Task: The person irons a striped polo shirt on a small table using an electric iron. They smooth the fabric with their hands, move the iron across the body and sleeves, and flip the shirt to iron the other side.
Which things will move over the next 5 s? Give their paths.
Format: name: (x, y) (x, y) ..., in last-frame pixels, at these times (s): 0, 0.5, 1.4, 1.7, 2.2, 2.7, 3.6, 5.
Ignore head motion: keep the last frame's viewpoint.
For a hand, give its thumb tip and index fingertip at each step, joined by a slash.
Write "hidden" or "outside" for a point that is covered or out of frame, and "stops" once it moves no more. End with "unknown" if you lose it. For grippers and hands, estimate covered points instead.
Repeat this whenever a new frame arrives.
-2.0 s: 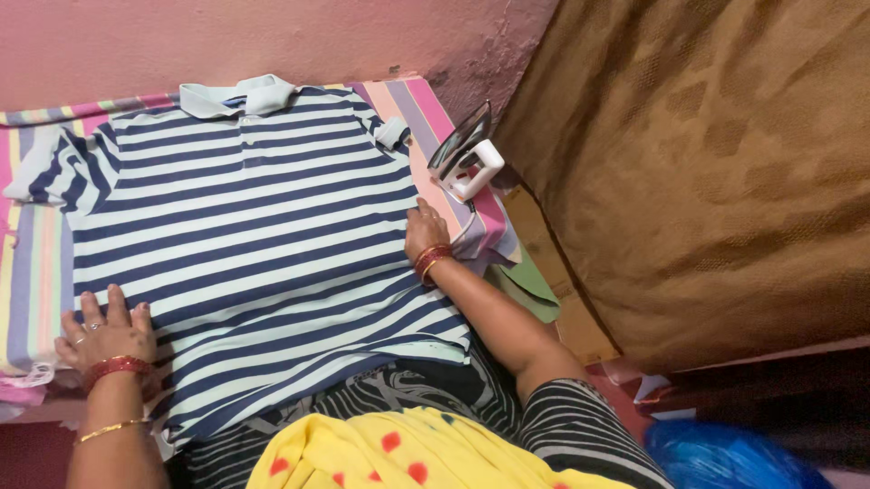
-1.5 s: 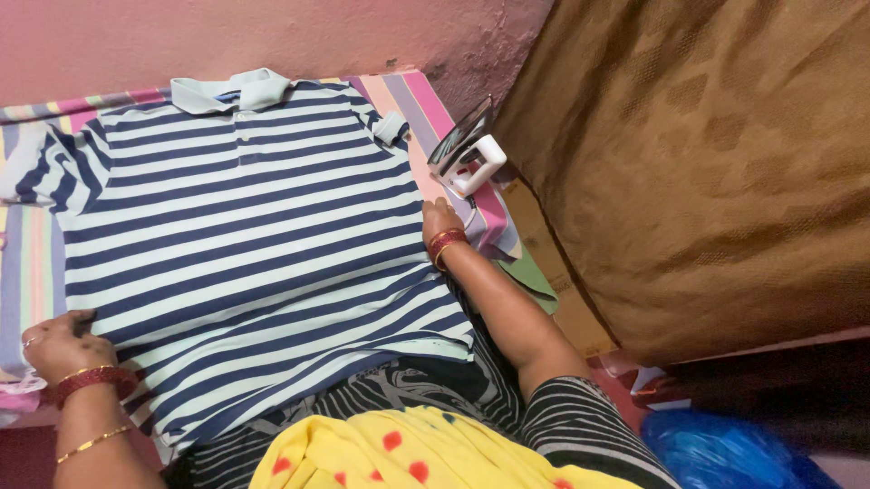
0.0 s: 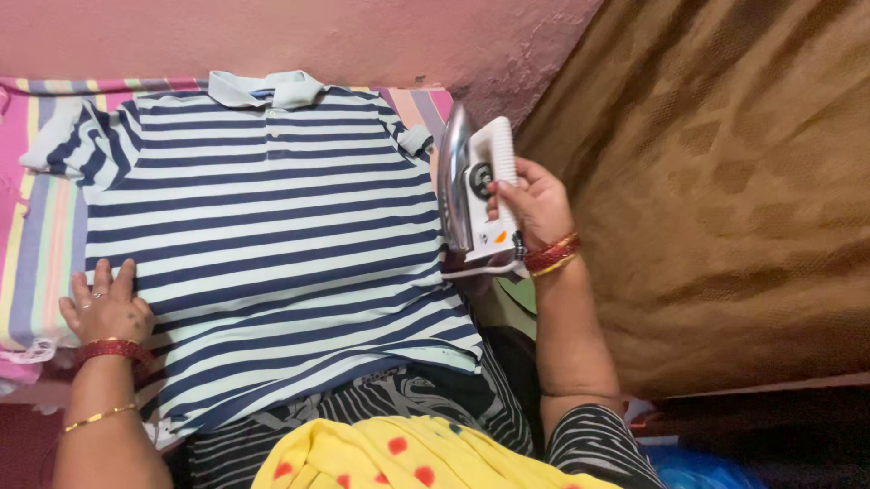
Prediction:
white and chrome electric iron: (476, 190) (653, 192) (388, 238) (382, 247) (412, 200) (438, 218) (418, 203) (334, 201)
left hand: (133, 301)/(129, 265) (312, 282)/(309, 248) (371, 365)/(377, 353) (315, 357)/(321, 348) (311, 372)/(315, 346) (273, 325)/(263, 301) (272, 332)/(265, 311) (279, 339)/(271, 312)
right hand: (503, 184)/(502, 164) (711, 199)/(697, 167) (387, 221)/(381, 197) (377, 237)/(386, 192) (412, 187)/(425, 151) (442, 203)/(458, 167) (421, 191)/(431, 156) (337, 185)/(345, 146)

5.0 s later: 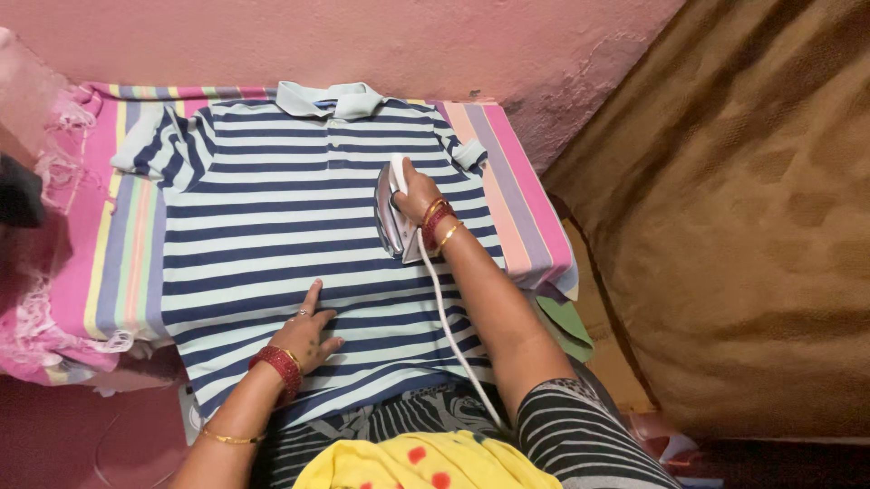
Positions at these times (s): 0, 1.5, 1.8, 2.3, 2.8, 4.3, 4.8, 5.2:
white and chrome electric iron: (396, 211) (341, 230) (320, 211) (298, 174) (292, 169) (250, 140) (234, 137) (245, 162)
left hand: (341, 342)/(333, 315) (347, 327)/(345, 307) (355, 356)/(354, 328) (315, 333)/(308, 303) (324, 350)/(302, 309) (330, 353)/(309, 307) (333, 354)/(314, 313) (330, 338)/(316, 306)
right hand: (400, 195)/(409, 157) (342, 219)/(340, 174) (316, 196)/(322, 153) (291, 153)/(309, 129) (282, 155)/(291, 116) (248, 130)/(243, 101) (235, 126)/(230, 100) (239, 151)/(235, 115)

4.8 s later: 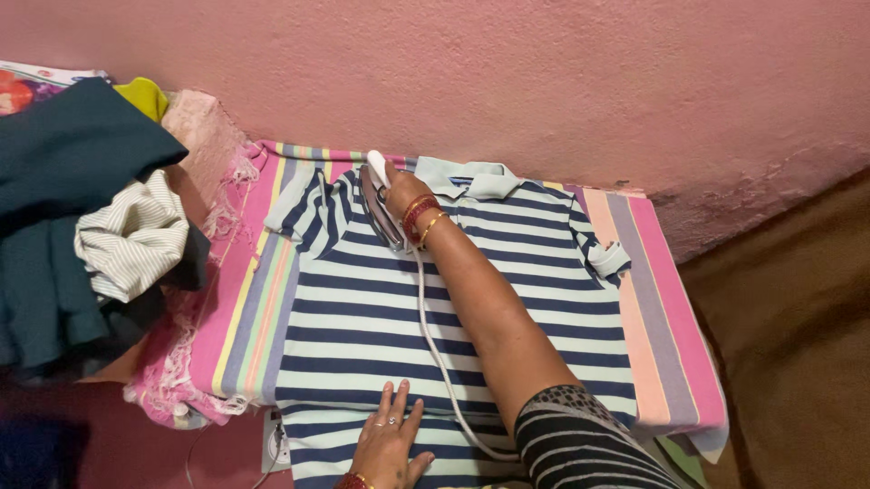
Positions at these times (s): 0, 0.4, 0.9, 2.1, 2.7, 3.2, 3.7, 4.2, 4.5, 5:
white and chrome electric iron: (382, 202) (385, 226) (376, 277) (350, 307) (341, 304) (326, 355) (357, 382) (369, 306) (402, 345) (460, 332)
left hand: (432, 460)/(419, 403) (433, 442)/(424, 399) (451, 488)/(451, 456) outside/(456, 466) outside/(453, 482) outside/(454, 479) outside/(450, 470) outside/(454, 467) (453, 488)/(451, 471) (433, 416)/(431, 409)
right hand: (387, 194)/(387, 168) (383, 217)/(388, 182) (381, 270)/(375, 230) (355, 301)/(344, 258) (345, 302)/(335, 257) (340, 350)/(301, 309) (372, 377)/(336, 334) (374, 304)/(369, 257) (413, 346)/(406, 295) (470, 333)/(468, 286)

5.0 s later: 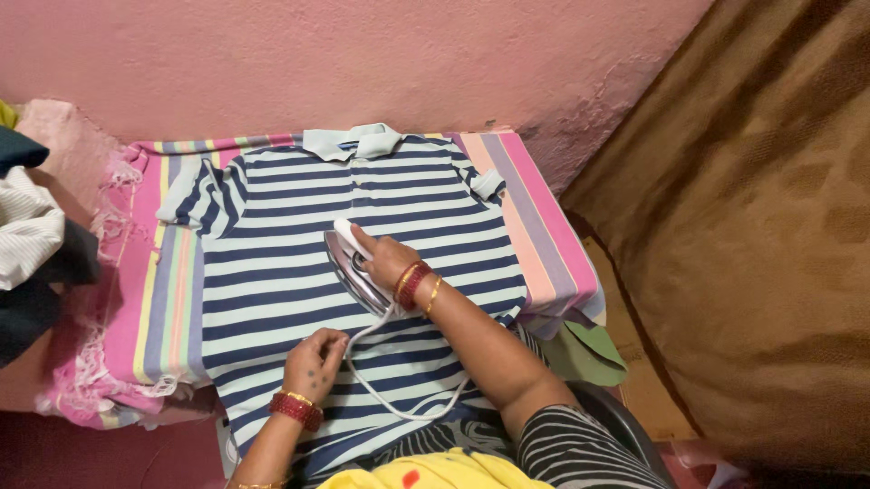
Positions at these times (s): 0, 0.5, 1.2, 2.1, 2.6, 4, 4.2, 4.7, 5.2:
white and chrome electric iron: (356, 266) (393, 232) (391, 202) (399, 172) (410, 182) (443, 194) (446, 174) (445, 175) (431, 171)
left hand: (347, 343)/(345, 340) (357, 379)/(345, 330) stops
right hand: (364, 264)/(353, 224) (401, 227)/(393, 190) (398, 197)/(391, 161) (401, 161)/(399, 130) (411, 170)/(413, 141) (446, 180)/(456, 153) (448, 159)/(459, 135) (448, 167)/(456, 137) (433, 162)/(440, 134)

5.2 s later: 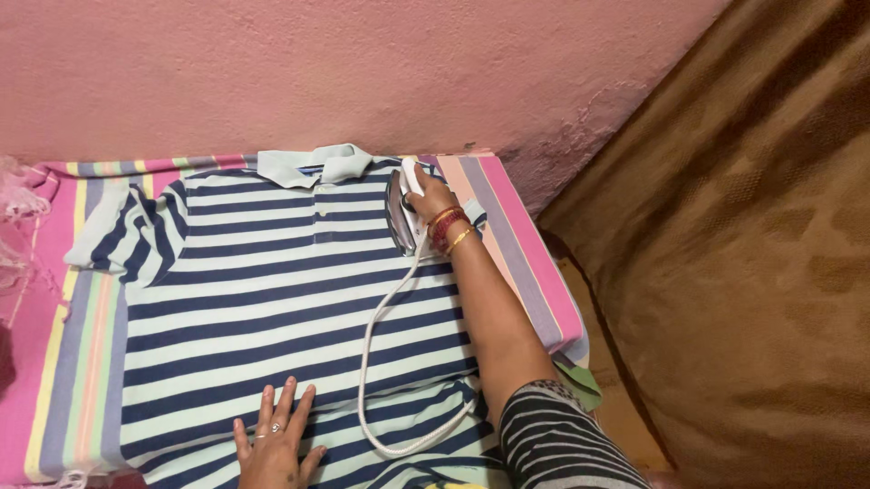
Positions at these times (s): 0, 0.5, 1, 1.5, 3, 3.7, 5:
white and chrome electric iron: (408, 206) (382, 212) (369, 217) (360, 231) (422, 204) (435, 264) (292, 285)
left hand: (326, 453)/(312, 394) (325, 453)/(312, 390) (329, 451)/(316, 389) (328, 450)/(319, 388) (327, 451)/(314, 390) (323, 442)/(312, 380) (294, 405)/(310, 397)
right hand: (410, 198)/(418, 167) (383, 202)/(389, 170) (370, 206)/(375, 171) (358, 218)/(363, 182) (422, 189)/(436, 160) (432, 247)/(444, 212) (288, 259)/(304, 227)

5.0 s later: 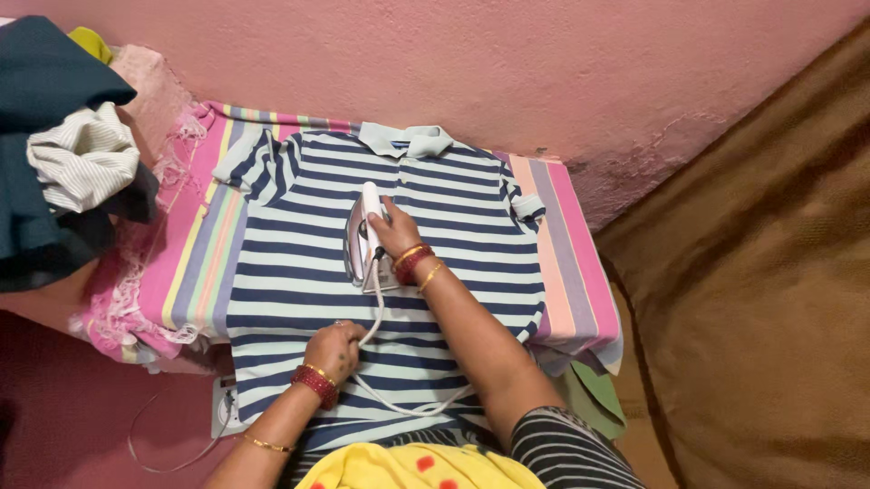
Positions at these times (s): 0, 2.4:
white and chrome electric iron: (367, 239) (363, 209)
left hand: (351, 336)/(364, 334) (373, 195)/(351, 187)

